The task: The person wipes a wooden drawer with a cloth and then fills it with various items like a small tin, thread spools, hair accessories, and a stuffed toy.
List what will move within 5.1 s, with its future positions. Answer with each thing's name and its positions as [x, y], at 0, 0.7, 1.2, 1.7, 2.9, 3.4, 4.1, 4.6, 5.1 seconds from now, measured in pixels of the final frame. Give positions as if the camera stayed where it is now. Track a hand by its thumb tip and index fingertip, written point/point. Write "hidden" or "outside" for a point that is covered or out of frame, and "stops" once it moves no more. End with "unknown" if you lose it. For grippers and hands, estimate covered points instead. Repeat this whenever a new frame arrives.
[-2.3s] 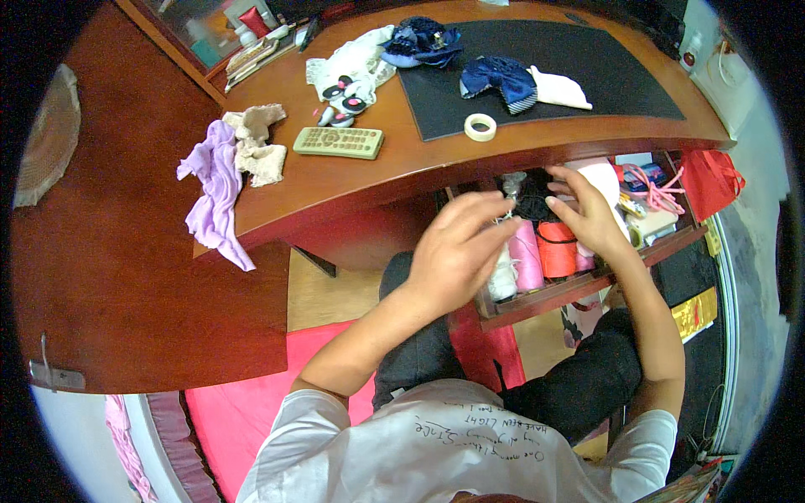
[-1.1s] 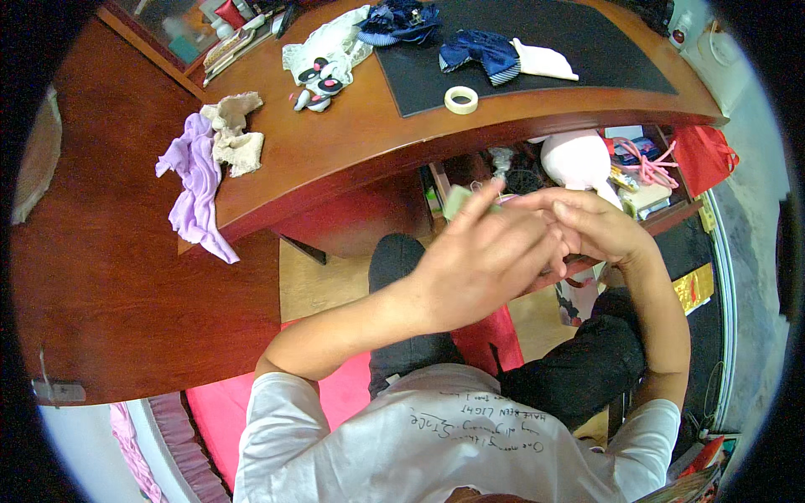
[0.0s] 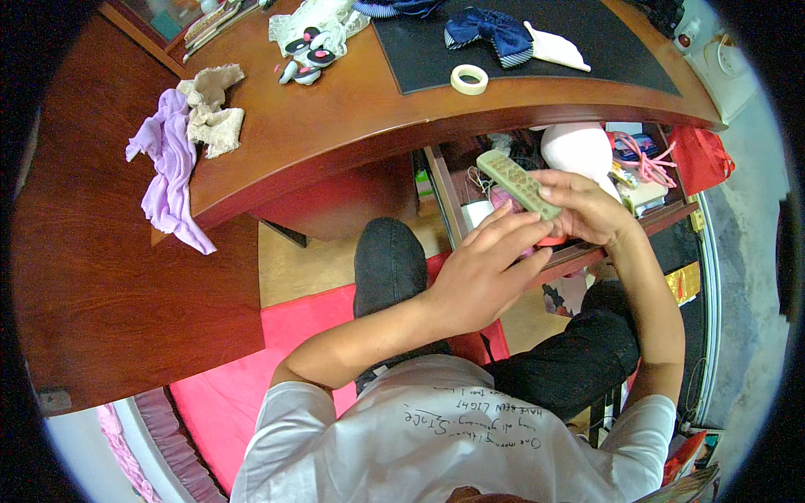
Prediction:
pale green remote control: [517, 185] [461, 158] [453, 161] stops
small panda toy: [309, 48] [309, 48] [309, 48] [309, 48] [323, 52] [318, 52] [319, 49] [294, 53] [306, 65]
left hand: [524, 276]/[550, 250] [521, 277]/[540, 258] [516, 271]/[537, 250] [304, 62]/[291, 30] [335, 38]/[313, 36] [332, 41]/[318, 38] [328, 55]/[321, 37] [308, 56]/[304, 41] [303, 60]/[311, 42]
right hand: [542, 186]/[515, 179] [463, 153]/[464, 152] [477, 155]/[469, 146] [551, 181]/[537, 168] [547, 182]/[531, 178] [547, 184]/[531, 180] [548, 183]/[532, 180] [547, 184]/[531, 179] [541, 182]/[526, 169]

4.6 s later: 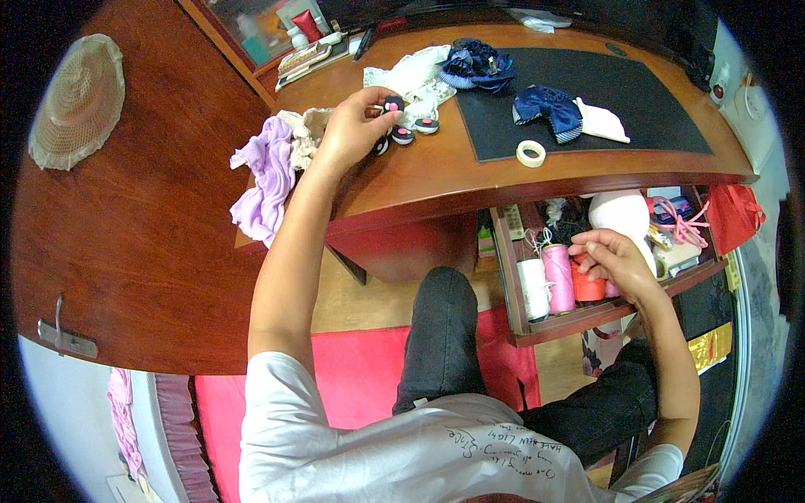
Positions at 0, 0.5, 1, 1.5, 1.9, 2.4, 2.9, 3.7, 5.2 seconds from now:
small panda toy: [387, 109] [398, 123] [385, 131] [383, 133] [385, 124] [377, 115] [367, 106] [385, 130] [583, 226]
small panda toy: [413, 130] [413, 130] [401, 132] [398, 138] [401, 134] [451, 100] [459, 115] [607, 233] [594, 232]
left hand: [400, 115]/[396, 100] [398, 120]/[404, 104] [381, 127]/[385, 110] [380, 132]/[386, 110] [385, 117]/[384, 101] [414, 132]/[402, 114] [384, 105]/[378, 100] [377, 103]/[404, 108] [545, 244]/[554, 219]
right hand: [590, 245]/[577, 241] [583, 243]/[572, 231] [423, 132]/[417, 100] [419, 150]/[415, 126] [417, 142]/[416, 122] [456, 95]/[452, 86] [446, 99]/[448, 102] [580, 225]/[583, 219] [590, 221]/[581, 204]

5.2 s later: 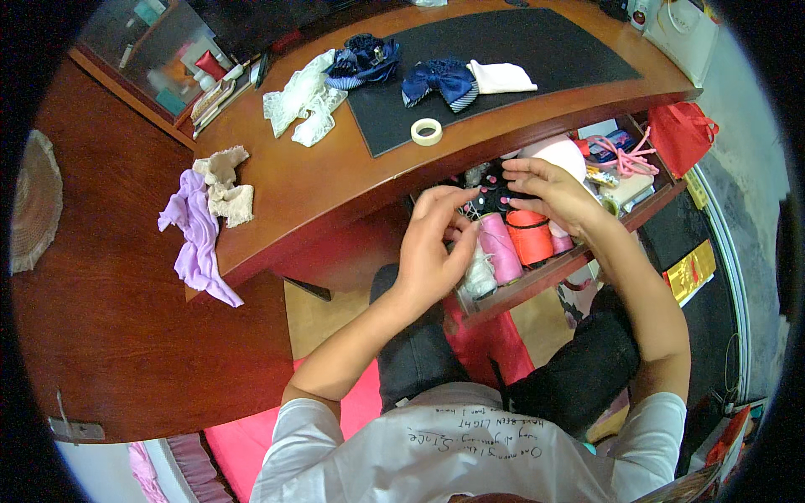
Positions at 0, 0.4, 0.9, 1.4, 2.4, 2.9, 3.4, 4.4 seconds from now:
roll of cream tape: [426, 131] [426, 131] [473, 180] [493, 206] [500, 189] stops
white lace cloth: [304, 99] [304, 99] [304, 99] [304, 99] [316, 95] [264, 70] [484, 146] [530, 195]
left hand: [469, 219]/[471, 191] [432, 146]/[417, 109] [467, 198]/[463, 147] [487, 225]/[486, 203] [320, 92]/[289, 54] [254, 77]/[255, 66] [428, 135]/[444, 109] [429, 217]/[447, 191]
right hand: [518, 181]/[506, 166] [520, 182]/[508, 171] [510, 193]/[495, 161] [500, 223]/[494, 194] [520, 199]/[511, 172] [519, 207]/[508, 177] [541, 153]/[527, 134] [616, 152]/[610, 125]

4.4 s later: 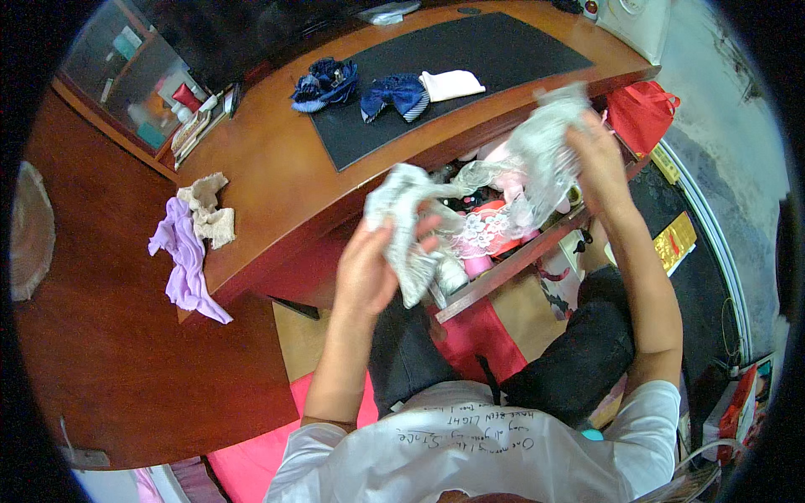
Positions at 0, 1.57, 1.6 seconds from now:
white lace cloth: [484, 189] [512, 201] [514, 195]
left hand: [392, 221]/[408, 196] [472, 260]/[477, 247] [470, 263]/[476, 250]
right hand: [566, 137]/[557, 113] [528, 167]/[515, 156] [531, 163]/[516, 153]

